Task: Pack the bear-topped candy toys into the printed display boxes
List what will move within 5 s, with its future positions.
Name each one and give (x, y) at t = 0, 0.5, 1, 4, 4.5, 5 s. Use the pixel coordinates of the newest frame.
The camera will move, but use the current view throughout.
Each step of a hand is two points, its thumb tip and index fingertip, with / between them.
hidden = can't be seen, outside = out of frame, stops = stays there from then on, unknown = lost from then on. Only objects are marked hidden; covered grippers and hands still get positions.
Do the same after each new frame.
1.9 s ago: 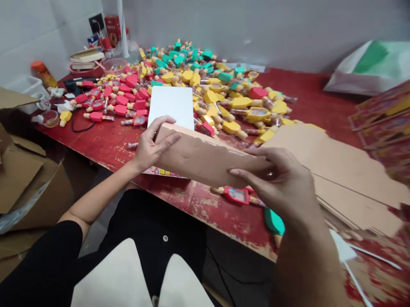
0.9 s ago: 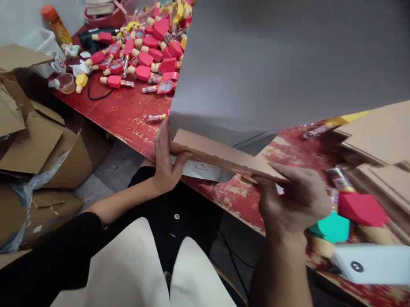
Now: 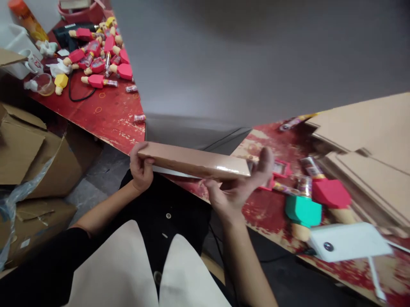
brown cardboard insert: (194, 161) (186, 162) (193, 170) hidden hidden hidden
printed display box with white interior: (215, 90) (218, 99) (229, 110) hidden hidden (88, 64)
left hand: (150, 161)/(145, 145) (154, 170)/(154, 156) (160, 160)/(162, 155) (290, 238)/(327, 231) (261, 233)/(300, 223) outside/(382, 140)
right hand: (218, 174)/(257, 146) (222, 169)/(224, 155) (224, 170)/(225, 166) unknown

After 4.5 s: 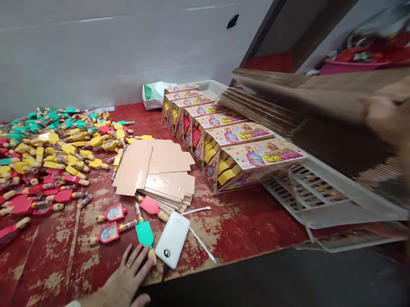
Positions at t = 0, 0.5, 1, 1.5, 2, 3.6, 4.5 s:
stack of flat printed box blanks: (227, 145) (134, 169) (123, 179) (87, 205) stops
printed display box with white interior: hidden hidden hidden (52, 169) hidden outside (49, 280)
left hand: (148, 294)/(154, 259) (115, 207)/(124, 194) (72, 241)/(83, 229) outside unknown

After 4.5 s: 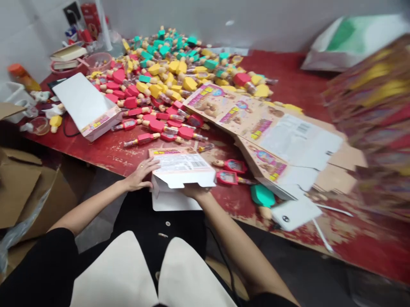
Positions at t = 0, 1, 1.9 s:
printed display box with white interior: (181, 175) (178, 184) (177, 186)
left hand: (154, 186)/(159, 166) (157, 149)/(163, 149) (160, 186)/(139, 168)
right hand: (167, 178)/(166, 163) (214, 172)/(196, 167) (191, 183)/(193, 172)

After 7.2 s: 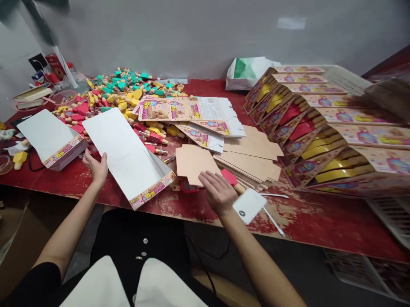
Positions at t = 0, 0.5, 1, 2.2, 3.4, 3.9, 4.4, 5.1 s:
printed display box with white interior: (128, 158) (110, 160) (110, 160) (149, 149) (165, 172) (177, 192) (162, 166) (162, 174)
brown cardboard insert: (197, 164) (170, 166) (155, 171) hidden (169, 207) (190, 213) (157, 189) (174, 203)
left hand: (107, 153)/(96, 148) (154, 172)/(154, 168) (149, 185)/(149, 172) (125, 209)/(118, 193) (138, 209)/(133, 189) (161, 227)/(152, 204) (129, 189)/(128, 168) (128, 195)/(127, 179)
right hand: (211, 182)/(199, 174) (188, 194)/(209, 167) (170, 183)/(192, 149) unknown

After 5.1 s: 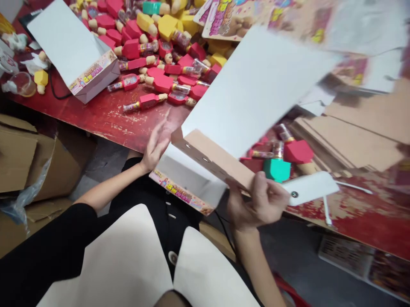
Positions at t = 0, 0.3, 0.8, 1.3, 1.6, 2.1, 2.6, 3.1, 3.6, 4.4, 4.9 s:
printed display box with white interior: (231, 119) (196, 157) (228, 85) (234, 93) (237, 93) (229, 93) (239, 91) (170, 48) outside outside outside
brown cardboard insert: (215, 160) (229, 158) (196, 145) (196, 153) (194, 149) (181, 148) (182, 149) (164, 111) hidden hidden hidden
printed display box with white interior: hidden hidden hidden hidden hidden hidden hidden hidden outside (249, 52) (280, 5)
left hand: (164, 142)/(165, 123) (163, 160)/(167, 139) (151, 135)/(149, 114) (171, 154)/(162, 135) (167, 152)/(169, 137) (170, 134)/(170, 127) (164, 128)/(165, 125) (134, 77)/(135, 84) outside (257, 100)/(250, 97) (246, 96)/(248, 87)
right hand: (227, 180)/(254, 173) (232, 186)/(281, 183) (213, 160)/(229, 148) (216, 163)/(230, 154) (219, 161)/(225, 146) (193, 145)/(192, 135) (174, 163)/(177, 143) (195, 144)/(192, 128) (313, 48)/(315, 46) (287, 91)/(312, 89) (358, 54)/(369, 56)

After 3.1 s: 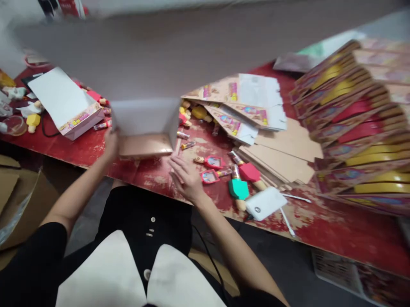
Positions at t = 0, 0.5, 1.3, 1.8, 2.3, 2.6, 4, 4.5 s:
printed display box with white interior: (147, 102) (86, 21) (110, 43) (110, 43) (110, 43) (110, 43) hidden hidden
printed display box with white interior: hidden (231, 80) (201, 107) (208, 87) (322, 31) hidden hidden (171, 166)
left hand: (120, 122)/(121, 126) (95, 81)/(75, 68) (213, 138)/(209, 136) (205, 135)/(205, 129) (209, 119)/(214, 68) unknown
right hand: (173, 173)/(168, 160) (241, 105)/(242, 104) (234, 131)/(249, 130) (260, 115)/(268, 115) outside/(302, 8) unknown

